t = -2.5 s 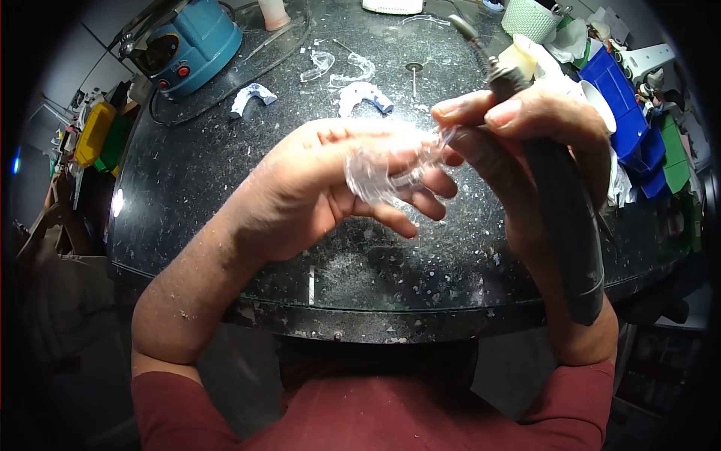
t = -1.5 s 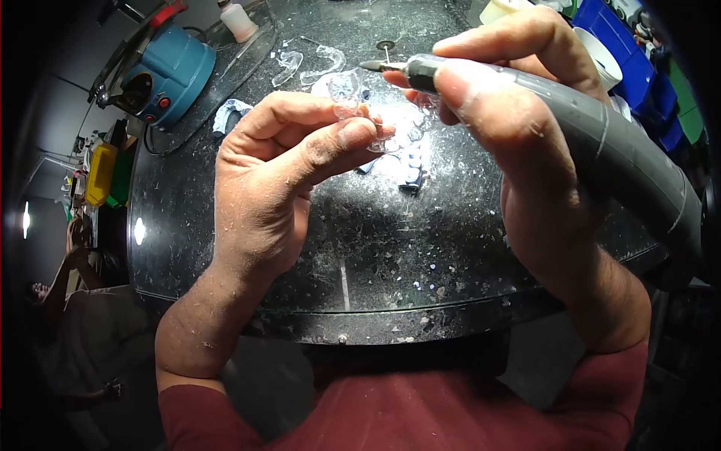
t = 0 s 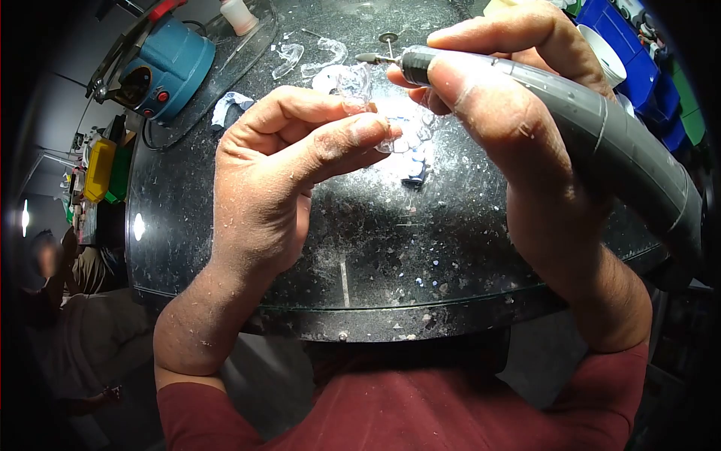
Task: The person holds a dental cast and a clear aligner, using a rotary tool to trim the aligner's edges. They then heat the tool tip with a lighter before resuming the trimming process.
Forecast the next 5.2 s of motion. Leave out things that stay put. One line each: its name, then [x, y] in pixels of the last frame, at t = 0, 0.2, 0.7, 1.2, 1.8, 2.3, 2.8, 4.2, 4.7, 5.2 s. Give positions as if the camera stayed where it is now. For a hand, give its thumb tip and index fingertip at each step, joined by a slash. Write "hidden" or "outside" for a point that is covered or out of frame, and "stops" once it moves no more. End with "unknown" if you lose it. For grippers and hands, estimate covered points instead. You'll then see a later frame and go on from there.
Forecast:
clear dental aligner: [360, 92] [360, 93] [361, 93] [363, 94] [361, 94] [370, 141] [359, 123] [309, 43] [315, 48] [317, 49]
gray rotary handpiece: [575, 122] [574, 122] [574, 123] [573, 120] [577, 114] [547, 93] [524, 80] [571, 134] [543, 189] [543, 185]
thick flame-shaped grinding bur: [370, 58] [368, 58] [377, 67] [371, 61] [361, 44] [366, 43] [371, 41] [367, 31] [367, 67] [371, 65]
left hand: [345, 129]/[347, 115] [346, 128]/[349, 115] [352, 131]/[347, 116] [348, 131]/[350, 116] [351, 128]/[357, 110] [339, 108]/[361, 91] [316, 94]/[350, 87] [278, 78]/[310, 72] [261, 79]/[311, 74] [270, 80]/[313, 83]
right hand: [500, 114]/[484, 80] [503, 116]/[487, 81] [496, 112]/[482, 76] [503, 126]/[490, 86] [483, 115]/[471, 72] unknown

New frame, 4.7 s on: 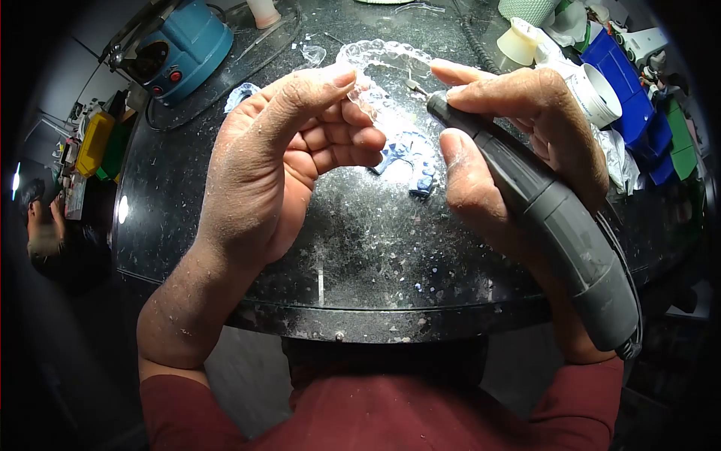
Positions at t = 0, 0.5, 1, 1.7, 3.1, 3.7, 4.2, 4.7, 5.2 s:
clear dental aligner: [372, 59] [374, 60] [377, 63] [383, 69] [384, 74] [398, 96] [403, 93] [402, 87] [402, 83]
gray rotary handpiece: [546, 209] [546, 206] [546, 203] [540, 198] [528, 196] [558, 161] [573, 161] [586, 159] [604, 111]
thick flame-shaped grinding bur: [413, 86] [417, 85] [420, 83] [410, 86] [391, 85] [420, 21] outside outside [437, 64]
left hand: [321, 75]/[355, 80] [332, 78]/[357, 89] [335, 82]/[361, 96] [345, 94]/[367, 100] [349, 106]/[373, 106] [378, 131]/[386, 91] [371, 124]/[370, 83] [364, 124]/[368, 78] [347, 111]/[361, 72]

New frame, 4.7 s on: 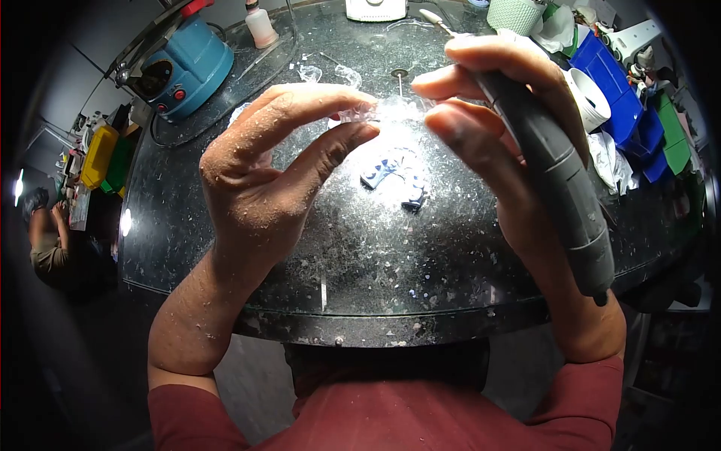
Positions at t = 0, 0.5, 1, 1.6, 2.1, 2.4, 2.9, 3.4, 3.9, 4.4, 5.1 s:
clear dental aligner: [385, 110] [381, 104] [381, 109] [384, 114] [391, 122] [380, 108] [401, 104] [411, 114] [381, 86] [384, 99] [391, 113]
gray rotary handpiece: [552, 163] [577, 116] [571, 117] [565, 122] [560, 125] [566, 112] [557, 162] [540, 132] [547, 115] [536, 143] [542, 146]
thick flame-shaped grinding bur: [431, 17] [424, 89] [416, 98] [419, 108] [416, 117] [440, 81] [425, 64] [412, 50] [429, 37] [427, 28] [425, 14]
left hand: [355, 143]/[357, 103] [340, 132]/[351, 96] [344, 134]/[358, 99] [354, 141]/[367, 107] [358, 146]/[378, 118] [356, 138]/[362, 105] [368, 144]/[362, 85] [381, 153]/[387, 126] [346, 120]/[364, 106] [368, 137]/[369, 102] [357, 145]/[358, 103]
right hand: [457, 113]/[460, 36] [520, 104]/[488, 75] [525, 114]/[496, 82] [516, 108]/[485, 69] [535, 130]/[500, 81] [512, 95]/[477, 48] [454, 96]/[458, 40] [445, 133]/[445, 57] [463, 100]/[462, 44] [434, 121]/[445, 67] [439, 133]/[464, 48]

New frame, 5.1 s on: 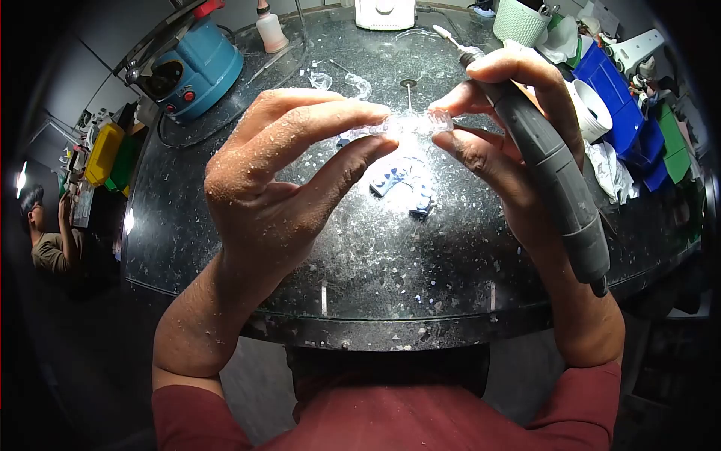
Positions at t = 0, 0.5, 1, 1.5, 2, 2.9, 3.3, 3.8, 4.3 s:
clear dental aligner: [403, 124] [377, 83] [360, 119] [364, 134] stops
gray rotary handpiece: [546, 160] [557, 124] [559, 103] [578, 238] [503, 184] [425, 136] [430, 137] [451, 150] [450, 143]
thick flame-shaped grinding bur: [443, 33] [454, 50] hidden hidden hidden hidden [395, 69] stops
thin metal bur: [337, 65] [337, 65] [337, 65] [337, 65] [337, 65] [331, 62] [419, 13] [484, 14] hidden
left hand: [371, 154]/[375, 115] [338, 106]/[346, 101] [338, 119]/[342, 128] [534, 267]/[535, 233] [519, 273]/[500, 278] [475, 176]/[450, 217] [473, 175]/[451, 206] [481, 193]/[460, 220] [486, 205]/[469, 230]
right hand: [450, 145]/[477, 65] [493, 74]/[472, 54] [501, 75]/[475, 79] [602, 163]/[562, 233] [525, 210]/[457, 205] [338, 63]/[346, 57] outside outside outside/[411, 18]

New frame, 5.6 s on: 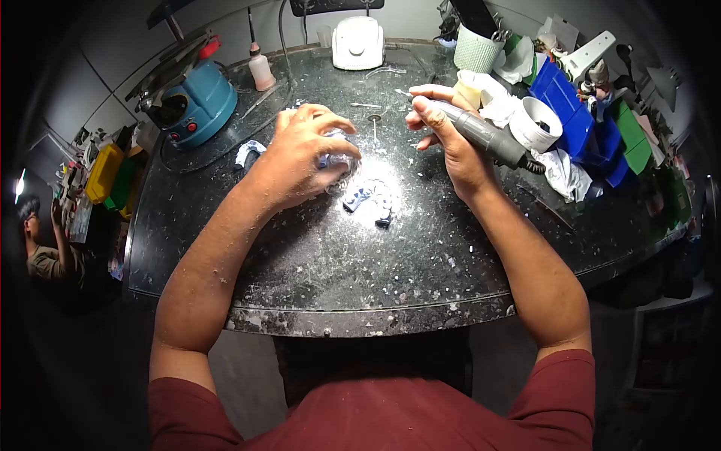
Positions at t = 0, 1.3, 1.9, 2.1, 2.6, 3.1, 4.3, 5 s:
clear dental aligner: [338, 156] [354, 123] [352, 126] [353, 126] [353, 127] [349, 144] hidden hidden
gray rotary handpiece: [479, 132] [479, 147] [476, 144] [476, 142] [472, 141] [474, 147] [437, 199] [436, 197]
thin metal bur: [402, 94] [374, 105] [376, 113] [377, 115] [375, 116] [385, 100] [355, 139] [354, 133]
left hand: [340, 168]/[356, 153] [335, 146]/[337, 126] [331, 148]/[333, 124] [332, 147]/[334, 125] [332, 148]/[335, 126] [334, 144]/[336, 128] [325, 138]/[345, 124] [315, 126]/[337, 124]
right hand: [419, 107]/[413, 96] [427, 125]/[417, 109] [433, 136]/[425, 114] [442, 140]/[433, 119] [442, 144]/[433, 123] [415, 130]/[413, 102] [378, 183]/[378, 140] [379, 182]/[380, 137]

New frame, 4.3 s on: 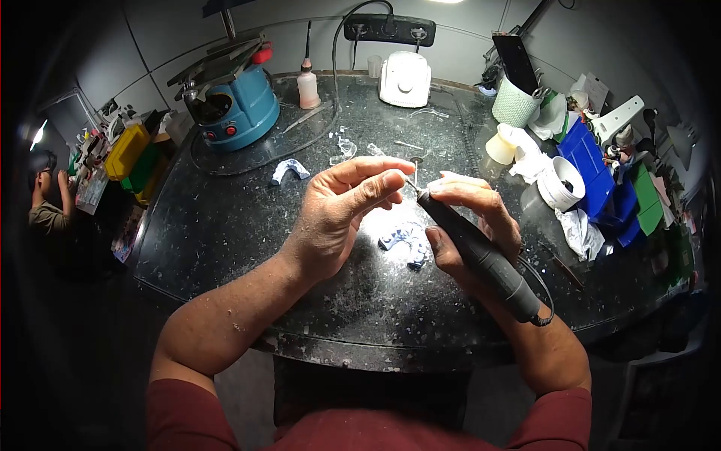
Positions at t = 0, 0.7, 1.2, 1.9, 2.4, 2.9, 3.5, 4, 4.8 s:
gray rotary handpiece: [481, 254] [481, 252] [493, 239] [508, 248] [507, 259] [504, 258] [505, 258] [512, 245] [521, 226]
thin metal bur: [410, 184] [409, 177] [419, 166] [428, 169] [426, 177] [422, 177] [425, 178] [432, 169] [442, 156]
left hand: [391, 181]/[405, 168] [379, 165]/[397, 166] [292, 108]/[293, 143] [90, 263]/[93, 272] [97, 282]/[98, 290] [85, 262]/[87, 271] [93, 258]/[92, 266] stops
right hand: [426, 230]/[440, 192] [428, 229]/[442, 190] [439, 213]/[452, 177] [452, 219]/[463, 183] [450, 229]/[464, 195] stops

